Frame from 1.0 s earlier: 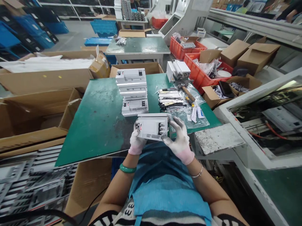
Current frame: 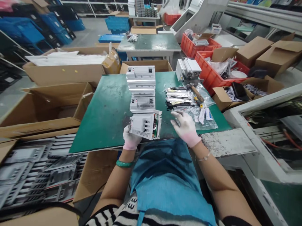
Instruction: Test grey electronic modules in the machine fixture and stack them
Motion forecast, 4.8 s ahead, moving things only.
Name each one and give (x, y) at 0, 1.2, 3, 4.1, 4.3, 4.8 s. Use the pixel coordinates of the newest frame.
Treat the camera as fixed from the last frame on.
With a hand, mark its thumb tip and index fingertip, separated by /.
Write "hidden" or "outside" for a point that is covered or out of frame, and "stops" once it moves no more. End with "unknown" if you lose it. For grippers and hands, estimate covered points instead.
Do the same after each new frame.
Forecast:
grey electronic module: (145, 125) (147, 124) (150, 125) (151, 126) (151, 126) (166, 121)
thin black strip: hidden (177, 105) (164, 118) (171, 118) (170, 117) (178, 112)
left hand: (130, 124)/(135, 119) (131, 124)/(136, 119) (134, 125)/(139, 118) (137, 126)/(138, 118) (137, 126)/(138, 118) (159, 123)/(153, 111)
right hand: (172, 120)/(170, 114) (174, 112)/(174, 112) (168, 122)/(167, 126) (168, 121)/(172, 118) (173, 118)/(176, 116) (165, 134)/(160, 122)

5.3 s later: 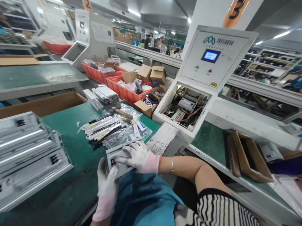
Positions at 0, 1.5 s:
grey electronic module: (123, 157) (168, 128)
left hand: (115, 162)/(105, 156) (89, 183)/(82, 178)
right hand: (128, 167)/(115, 159) (161, 128)/(162, 118)

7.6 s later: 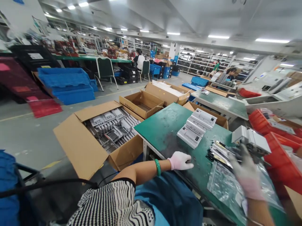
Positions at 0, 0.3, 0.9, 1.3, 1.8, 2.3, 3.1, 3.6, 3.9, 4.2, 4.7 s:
left hand: (194, 167)/(187, 165) (195, 170)/(189, 168) (172, 176)/(182, 168) (155, 153)/(166, 142) stops
right hand: (231, 155)/(239, 146) (199, 160)/(197, 161) (201, 164)/(198, 164) stops

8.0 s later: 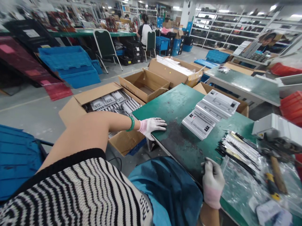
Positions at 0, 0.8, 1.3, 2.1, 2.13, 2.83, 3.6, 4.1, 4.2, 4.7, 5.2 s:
left hand: (154, 142)/(166, 131) (154, 142)/(166, 130) (154, 142)/(166, 130) (154, 142)/(166, 131) (154, 142)/(166, 131) (154, 142)/(166, 130) (154, 142)/(166, 131) (154, 142)/(166, 131) (154, 142)/(166, 130) (162, 126)/(165, 114) (157, 99)/(153, 94)

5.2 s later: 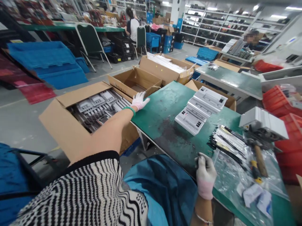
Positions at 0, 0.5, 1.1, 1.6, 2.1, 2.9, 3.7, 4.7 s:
left hand: (149, 98)/(145, 93) (153, 119)/(152, 107) (157, 101)/(151, 95) (155, 112)/(152, 102) (149, 135)/(155, 123) (156, 100)/(149, 94) (147, 110)/(145, 105) (147, 110)/(145, 104)

